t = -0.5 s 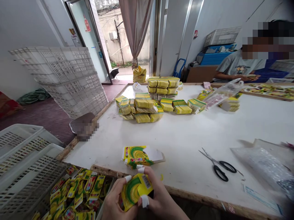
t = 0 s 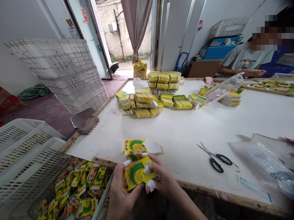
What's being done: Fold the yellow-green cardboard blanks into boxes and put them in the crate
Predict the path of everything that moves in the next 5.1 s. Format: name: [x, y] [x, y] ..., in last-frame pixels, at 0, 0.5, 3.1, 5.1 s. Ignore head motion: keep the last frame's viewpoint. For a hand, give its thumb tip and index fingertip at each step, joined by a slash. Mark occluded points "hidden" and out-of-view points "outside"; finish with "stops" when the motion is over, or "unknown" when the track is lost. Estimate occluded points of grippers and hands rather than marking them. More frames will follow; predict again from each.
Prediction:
yellow-green cardboard box: [137, 147] [137, 147] [134, 177] hidden
left hand: [139, 179]/[128, 163] [135, 171]/[128, 161] [124, 171]/[126, 167] unknown
right hand: [143, 189]/[146, 174] [145, 187]/[147, 172] [134, 200]/[141, 180] [153, 200]/[150, 198]

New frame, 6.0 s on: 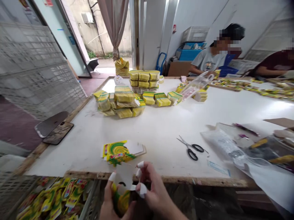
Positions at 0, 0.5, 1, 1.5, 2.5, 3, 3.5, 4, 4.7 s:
yellow-green cardboard box: [121, 196] [124, 201] [129, 206] [120, 197] [61, 199] [53, 219] stops
yellow-green cardboard box: [118, 150] [118, 150] [118, 150] [118, 150] [116, 151] [97, 197] [114, 185] [125, 201] [126, 199]
right hand: [134, 188]/[137, 175] [138, 188]/[128, 192] [124, 197]/[123, 192] [131, 196]/[119, 176] [131, 156]/[124, 148] [114, 205]/[113, 180] [121, 197]/[122, 189] [126, 202]/[125, 206] [134, 178]/[131, 178]

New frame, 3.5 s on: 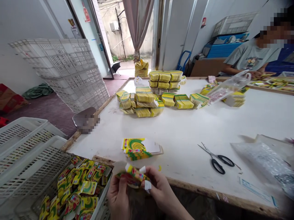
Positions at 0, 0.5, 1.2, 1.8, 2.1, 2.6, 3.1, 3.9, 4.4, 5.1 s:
yellow-green cardboard box: [132, 175] [142, 192] [144, 189] [150, 194] [148, 183] [143, 183] [145, 188] [83, 186] stops
yellow-green cardboard box: [136, 145] [136, 145] [136, 145] [136, 145] [136, 145] [136, 145] [136, 145] [134, 146] [112, 188] [112, 203]
left hand: [126, 176]/[125, 169] [149, 212]/[147, 179] [147, 195]/[135, 169] [151, 198]/[145, 179] [153, 196]/[145, 168] [142, 193]/[136, 171] [144, 200]/[138, 170] [125, 182]/[119, 169] [98, 189]/[116, 177] [101, 193]/[113, 182]
right hand: [139, 186]/[140, 180] [144, 191]/[143, 195] [152, 172]/[148, 172] unknown

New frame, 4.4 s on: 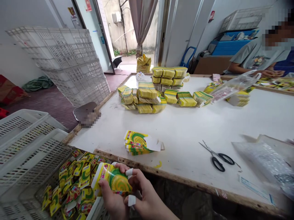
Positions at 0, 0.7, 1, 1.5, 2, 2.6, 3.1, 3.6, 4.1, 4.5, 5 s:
yellow-green cardboard box: [114, 180] [113, 192] [107, 193] [114, 189] [117, 193] [123, 191] outside [143, 185] [143, 179] [138, 176] [143, 180]
left hand: [101, 181]/[118, 170] [103, 184]/[114, 174] [95, 186]/[101, 186] [101, 188]/[106, 182] [109, 190]/[111, 179] [118, 193]/[120, 177] [105, 200]/[103, 181] [151, 196]/[143, 173] [148, 183]/[136, 163] [144, 178]/[130, 162] [145, 186]/[140, 172]
right hand: [126, 204]/[125, 179] outside/[119, 190] [107, 216]/[111, 196] [118, 200]/[116, 197] [119, 203]/[116, 200] [124, 201]/[123, 199] outside [154, 198]/[146, 196] [148, 168]/[150, 167] [150, 171]/[140, 173] [143, 169]/[136, 173]

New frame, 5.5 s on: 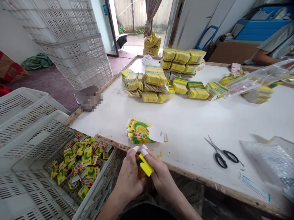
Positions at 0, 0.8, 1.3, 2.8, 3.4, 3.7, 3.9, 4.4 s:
yellow-green cardboard box: [144, 165] [127, 157] [91, 173] stops
yellow-green cardboard box: [140, 128] [140, 128] [140, 128] [135, 165] [143, 173] [146, 165] [146, 163] [142, 166]
left hand: [143, 172]/[139, 150] [126, 162]/[119, 148] [127, 161]/[121, 148] [143, 164]/[131, 150] [147, 176]/[137, 157] [146, 168]/[141, 153] [144, 165]/[143, 151] [145, 169]/[135, 152]
right hand: [150, 166]/[141, 149] [138, 163]/[140, 140] [150, 138]/[147, 129] [151, 167]/[148, 163] [151, 159]/[146, 158] [158, 156]/[152, 161] [152, 162]/[156, 162] [157, 174]/[152, 165]

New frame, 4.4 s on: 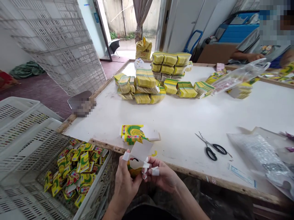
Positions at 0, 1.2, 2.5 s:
yellow-green cardboard box: [136, 166] [141, 163] [129, 163]
left hand: [139, 169]/[129, 152] [140, 170]/[136, 152] [133, 171]/[126, 154]
right hand: [149, 171]/[145, 164] [147, 168]/[139, 153] [141, 163]/[134, 159]

